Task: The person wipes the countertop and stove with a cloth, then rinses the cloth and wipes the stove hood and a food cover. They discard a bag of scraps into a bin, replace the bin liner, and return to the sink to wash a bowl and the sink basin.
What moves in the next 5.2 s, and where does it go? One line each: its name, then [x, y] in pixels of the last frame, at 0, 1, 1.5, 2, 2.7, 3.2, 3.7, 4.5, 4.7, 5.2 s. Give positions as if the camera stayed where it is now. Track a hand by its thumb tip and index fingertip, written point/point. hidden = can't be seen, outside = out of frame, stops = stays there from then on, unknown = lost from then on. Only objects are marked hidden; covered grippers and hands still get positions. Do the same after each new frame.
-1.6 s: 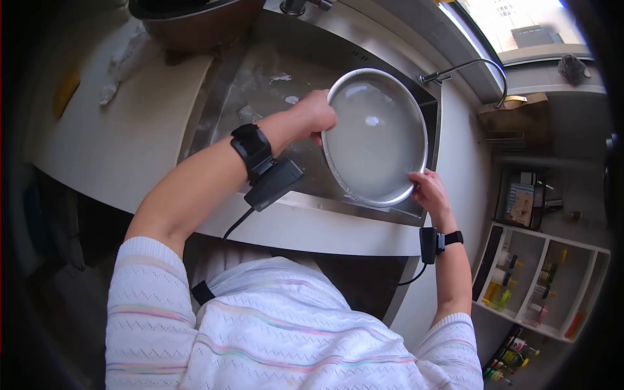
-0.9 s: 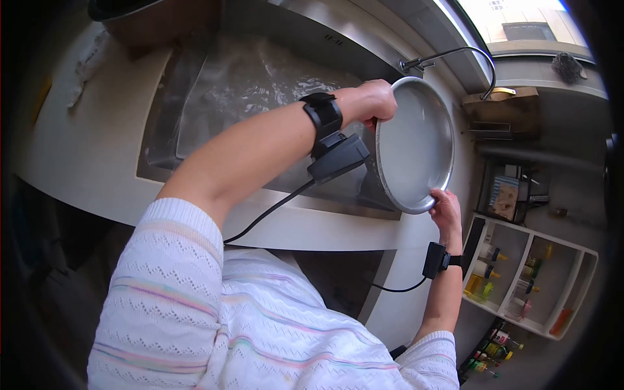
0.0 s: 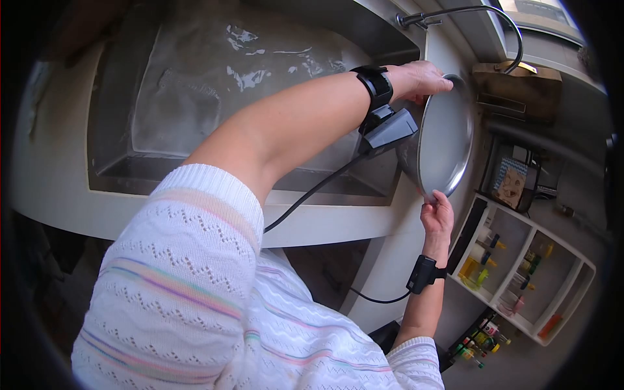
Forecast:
round dark sink drain stopper: hidden hidden [260, 100] hidden hidden hidden hidden [76, 147] [68, 158] [65, 174]
small gray scouring pad: hidden hidden hidden hidden [288, 104] [278, 82] [297, 100] outside [146, 27] [160, 52]
left hand: [448, 91]/[440, 95] [421, 125]/[443, 90] [257, 81]/[270, 65] [201, 104]/[204, 97] [255, 84]/[266, 70] [259, 90]/[267, 75] [205, 64]/[220, 51] [64, 169]/[58, 153] [63, 178]/[53, 170] [69, 184]/[59, 172]
right hand: [435, 191]/[434, 189] [432, 178]/[431, 174] [435, 178]/[433, 174] [363, 144]/[351, 133] [301, 112]/[301, 109] [285, 87]/[285, 83] [300, 98]/[299, 92] outside [140, 48]/[139, 42] [166, 50]/[170, 48]

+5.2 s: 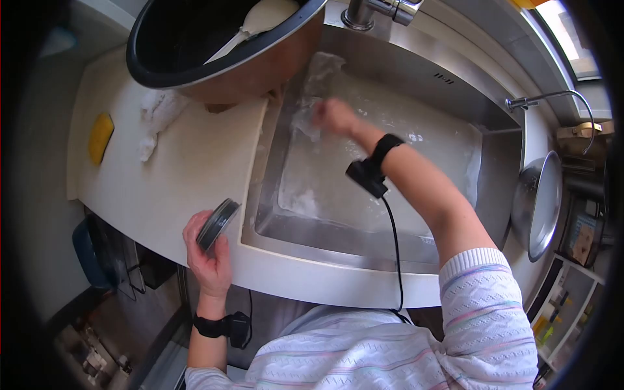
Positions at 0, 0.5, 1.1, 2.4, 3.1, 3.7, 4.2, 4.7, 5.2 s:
small gray scouring pad: [308, 117] [269, 169] [315, 142] [331, 142] [421, 239] [310, 214] [345, 100] [460, 146] [368, 69]
right hand: [316, 116]/[317, 115] [274, 172]/[278, 169] [322, 143]/[317, 140] [333, 142]/[330, 136] [422, 244]/[420, 242] [321, 219]/[309, 212] [349, 112]/[340, 100] [462, 141]/[461, 137] [373, 73]/[371, 68]

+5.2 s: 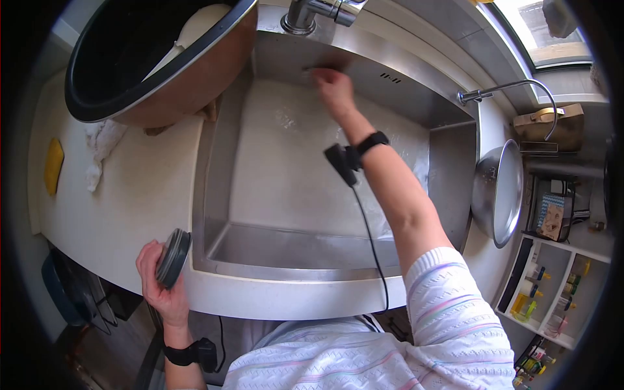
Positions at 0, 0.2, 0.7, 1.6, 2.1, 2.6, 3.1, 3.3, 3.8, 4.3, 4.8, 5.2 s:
small gray scouring pad: [310, 74] [285, 74] [445, 123] [452, 144] [405, 218] [378, 161] [415, 222] [428, 235] [360, 222] [324, 210] [295, 137] [399, 135]
right hand: [315, 78]/[314, 73] [291, 78]/[286, 72] [442, 123]/[440, 122] [440, 158]/[442, 157] [409, 229]/[408, 229] [386, 164]/[383, 160] [426, 233]/[425, 231] [442, 245]/[442, 246] [372, 223]/[369, 221] [327, 217]/[325, 215] [294, 160]/[282, 143] [392, 150]/[396, 133]

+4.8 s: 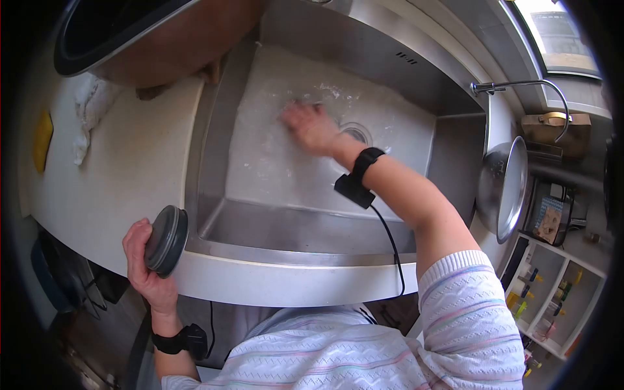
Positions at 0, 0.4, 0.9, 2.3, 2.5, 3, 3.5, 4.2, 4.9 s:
small gray scouring pad: [300, 110] [406, 118] [331, 62] [301, 115] [338, 124] [258, 69] [272, 50] [295, 96] [391, 190]
right hand: [298, 134]/[286, 116] [398, 133]/[404, 117] [336, 55]/[337, 57] [306, 126]/[309, 114] [338, 123]/[341, 122] [256, 78]/[258, 59] [272, 49]/[271, 47] [291, 126]/[287, 100] [398, 195]/[396, 190]

